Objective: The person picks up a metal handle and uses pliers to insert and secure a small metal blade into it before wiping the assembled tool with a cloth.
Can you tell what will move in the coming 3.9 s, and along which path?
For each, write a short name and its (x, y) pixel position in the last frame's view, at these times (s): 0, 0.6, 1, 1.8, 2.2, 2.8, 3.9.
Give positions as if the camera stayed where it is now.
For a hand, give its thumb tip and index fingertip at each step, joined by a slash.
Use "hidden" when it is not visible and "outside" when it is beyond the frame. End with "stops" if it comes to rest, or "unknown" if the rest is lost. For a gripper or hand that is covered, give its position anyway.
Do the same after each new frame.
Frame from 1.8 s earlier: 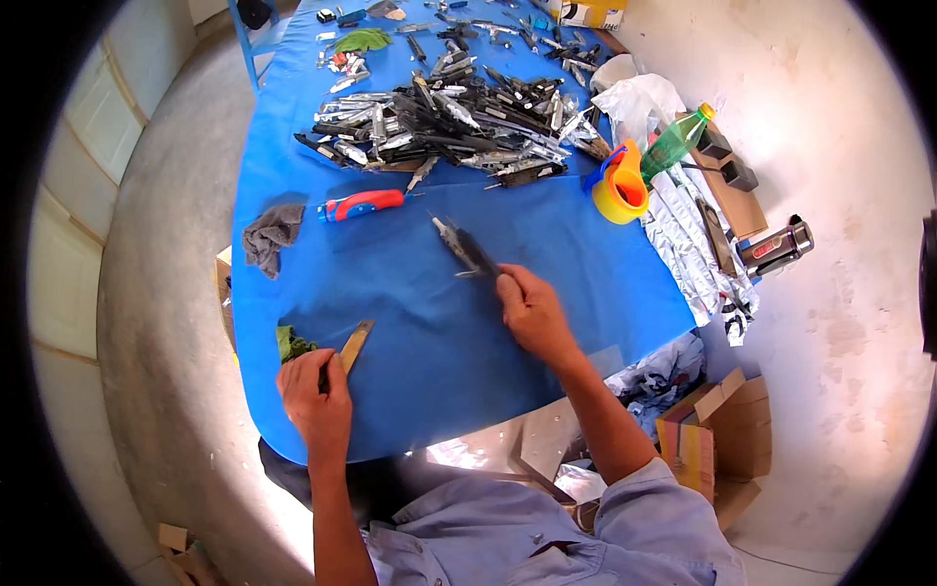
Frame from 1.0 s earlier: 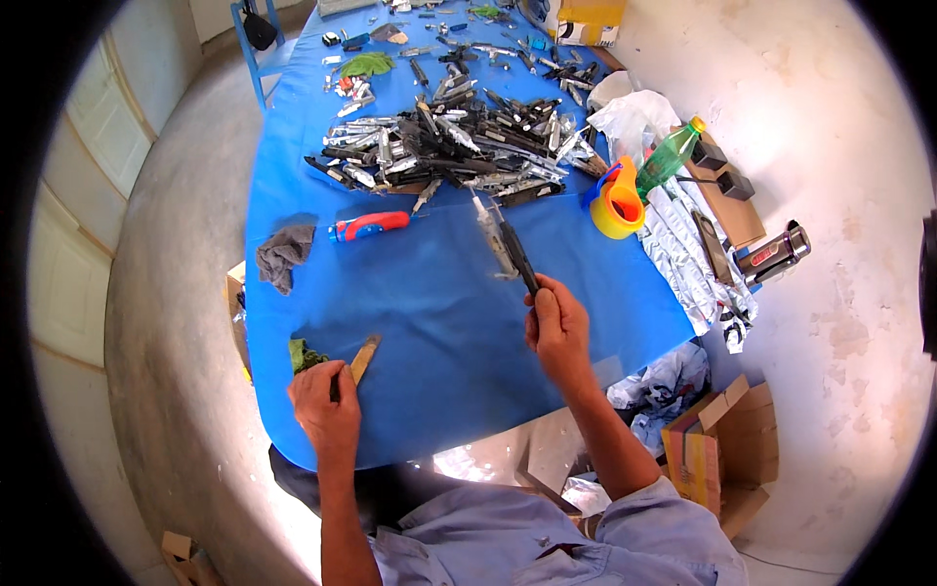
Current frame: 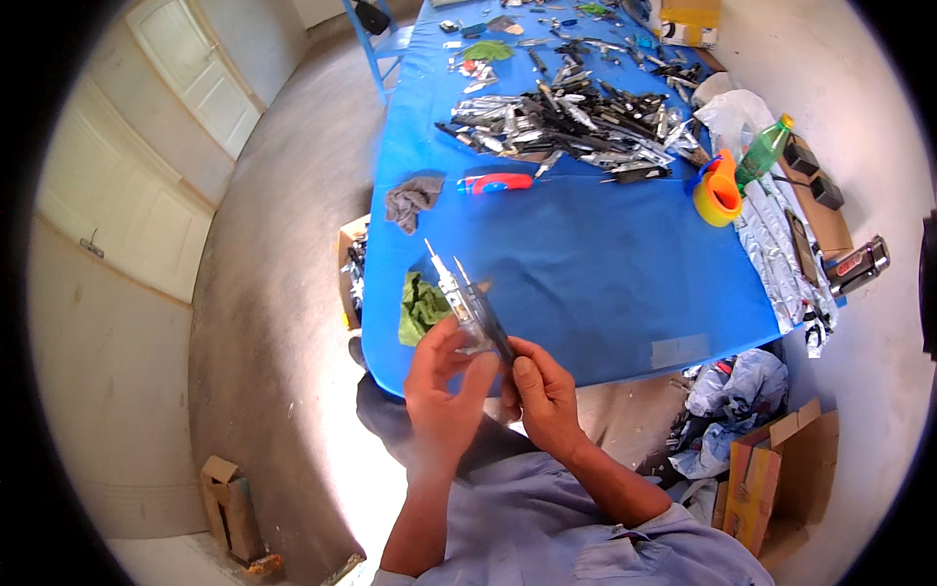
black electric toothbrush core: (493, 327) (458, 350) (457, 351) (463, 358) (462, 356) (458, 353) (460, 361)
light gray electric toothbrush core: (460, 305) (425, 329) (424, 332) (425, 335) (424, 332) (423, 329) (425, 337)
left hand: (480, 354)/(457, 321) (427, 367)/(421, 341) (431, 367)/(422, 340) (422, 367)/(418, 344) (427, 365)/(415, 342) (439, 370)/(423, 344) (428, 371)/(421, 349)
right hand: (515, 361)/(497, 344) (486, 378)/(468, 362) (479, 382)/(465, 365) (487, 374)/(459, 373) (489, 370)/(458, 370) (482, 381)/(459, 370) (486, 380)/(455, 381)

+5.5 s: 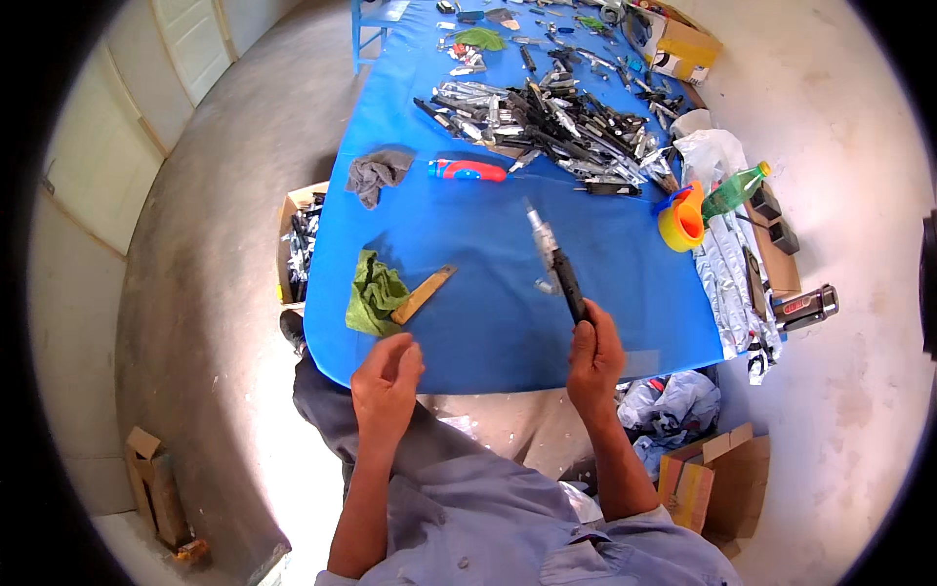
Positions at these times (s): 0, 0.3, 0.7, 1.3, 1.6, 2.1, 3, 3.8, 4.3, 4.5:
black electric toothbrush core: (570, 287) (577, 279) (601, 274) (572, 307) (572, 304) (596, 281) (555, 318) (555, 353) (575, 374) (579, 377)
light gray electric toothbrush core: (545, 248) (546, 255) (553, 300) (553, 300) (553, 300) (575, 275) (556, 332) (555, 371) (577, 389) (588, 394)
right hand: (579, 322)/(578, 302) (591, 316)/(592, 297) (606, 307)/(602, 292) (585, 332)/(590, 314) (587, 326)/(591, 311) (603, 314)/(601, 297) (571, 346)/(537, 332) (571, 355)/(525, 356) (581, 362)/(542, 369) (586, 362)/(547, 373)

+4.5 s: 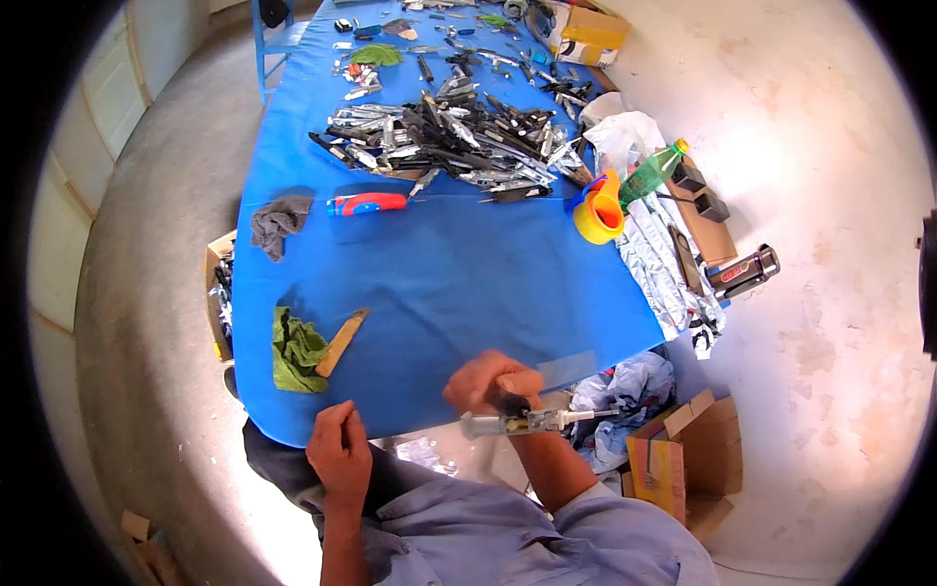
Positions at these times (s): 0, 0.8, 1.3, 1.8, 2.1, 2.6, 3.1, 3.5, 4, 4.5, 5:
black electric toothbrush core: (509, 403) (507, 410) (498, 400) (486, 381) (452, 381) (431, 349) (430, 349) (431, 346) stops
light gray electric toothbrush core: (520, 422) (514, 428) (505, 420) (492, 399) (456, 401) (348, 383) (323, 398) (325, 396) (327, 395) (328, 394) (337, 395)
left hand: (351, 415)/(349, 407) (351, 415)/(350, 408) (350, 414)/(349, 408) (405, 433)/(378, 398) (447, 424)/(418, 378) (344, 416)/(336, 413) (322, 420)/(316, 423) (323, 418)/(317, 422) (326, 417)/(321, 421) (326, 417)/(322, 420) (336, 421)/(328, 419)
right hand: (514, 386)/(475, 405) (522, 382)/(480, 394) (520, 379)/(474, 388) (509, 372)/(465, 375) (481, 381)/(447, 376) (459, 358)/(424, 365) (458, 358)/(422, 365) (456, 351)/(422, 362) (457, 347)/(421, 362) stops

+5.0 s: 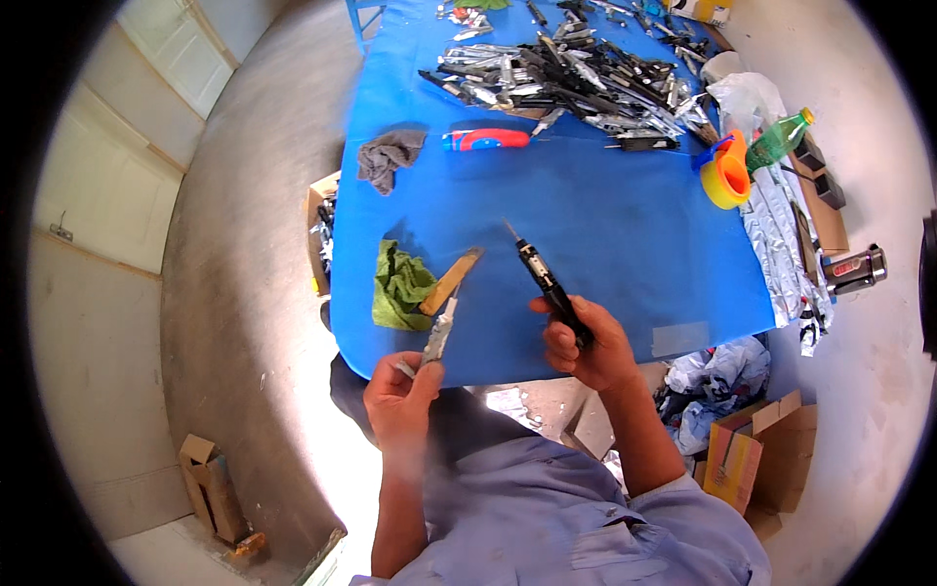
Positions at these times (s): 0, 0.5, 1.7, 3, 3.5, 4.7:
black electric toothbrush core: (552, 290) (556, 290) (410, 356) hidden hidden hidden
light gray electric toothbrush core: (438, 335) (439, 343) (480, 313) (485, 340) (479, 391) (529, 217)
left hand: (432, 363)/(423, 360) (434, 366)/(424, 360) (393, 340)/(392, 333) (462, 353)/(448, 335) (471, 400)/(454, 379) (404, 317)/(395, 294)
right hand: (578, 294)/(533, 302) (581, 295)/(538, 302) (434, 390)/(421, 342) (495, 360)/(496, 338) (474, 405)/(461, 391) (524, 232)/(514, 219)

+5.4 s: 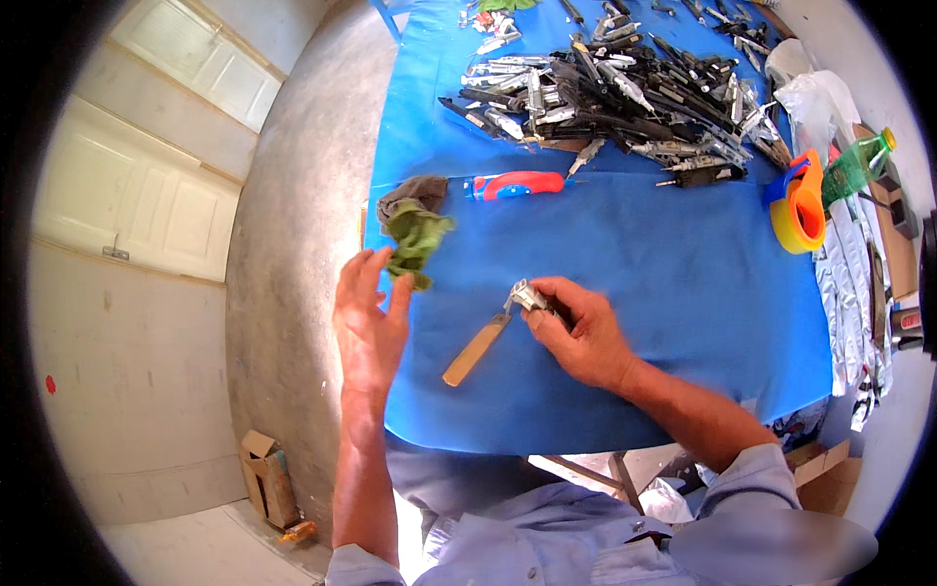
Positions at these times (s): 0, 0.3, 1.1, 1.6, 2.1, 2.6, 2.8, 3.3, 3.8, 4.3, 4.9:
light gray electric toothbrush core: (534, 300) (540, 290) (550, 313) (544, 341) (538, 349) (537, 351) (537, 351) (535, 351) (532, 346) (535, 335) (536, 332)
small knife with tan handle: (476, 349) (479, 344) (461, 363) (496, 399) (502, 395) (497, 398) (496, 399) (495, 395) (489, 383) (487, 369) (462, 361)
left hand: (401, 279)/(387, 257) (469, 350)/(456, 329) (453, 370)/(446, 368) (508, 391)/(498, 382) (506, 396)/(498, 383) (503, 395)/(495, 382) (500, 395)/(493, 381) (495, 391)/(490, 381) (483, 387)/(479, 377) (488, 367)/(483, 358) (479, 349)/(482, 353)
right hand: (532, 319)/(524, 298) (538, 313)/(525, 287) (540, 332)/(527, 315) (534, 358)/(525, 339) (528, 363)/(523, 345) (526, 366)/(521, 348) (525, 365)/(521, 347) (523, 364)/(520, 346) (520, 361)/(515, 341) (521, 349)/(519, 337) (521, 348)/(521, 336)

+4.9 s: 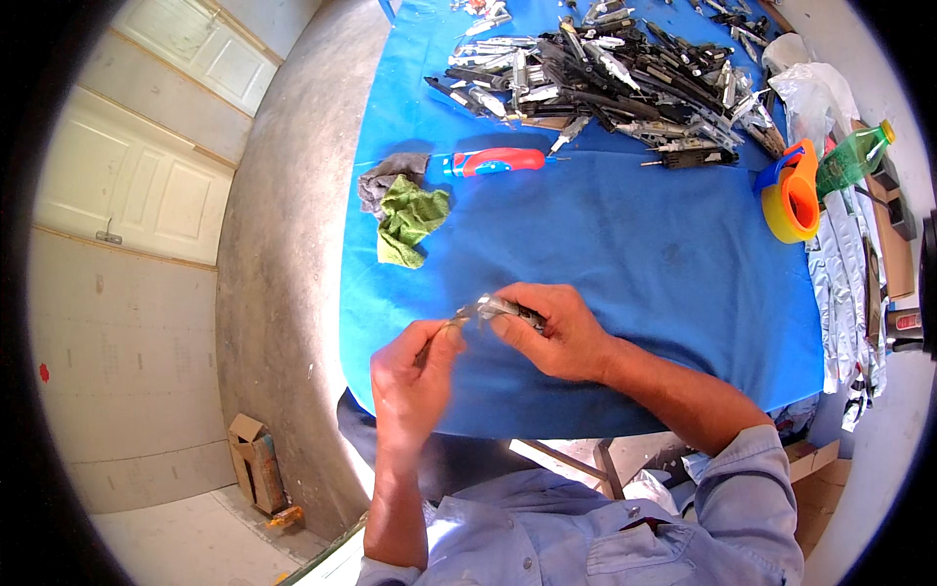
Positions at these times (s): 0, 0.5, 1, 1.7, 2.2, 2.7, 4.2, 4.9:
light gray electric toothbrush core: (509, 309) (508, 317) (503, 327) (501, 338) (504, 337) (500, 338) (506, 353) (513, 360)
small knife with tan handle: (435, 338) (414, 336) (431, 354) (437, 339) stops
left hand: (452, 327)/(457, 331) (416, 340)/(411, 334) (469, 343)/(460, 323) (462, 333)/(459, 336) (462, 339)/(464, 334) (461, 344)/(460, 339) (465, 354)/(467, 361) (471, 360)/(475, 369)
right hand: (496, 327)/(496, 315) (492, 332)/(492, 320) (490, 343)/(489, 329) (490, 354)/(492, 343) (493, 355)/(493, 341) (489, 354)/(489, 341) (501, 370)/(497, 359) (511, 380)/(501, 371)

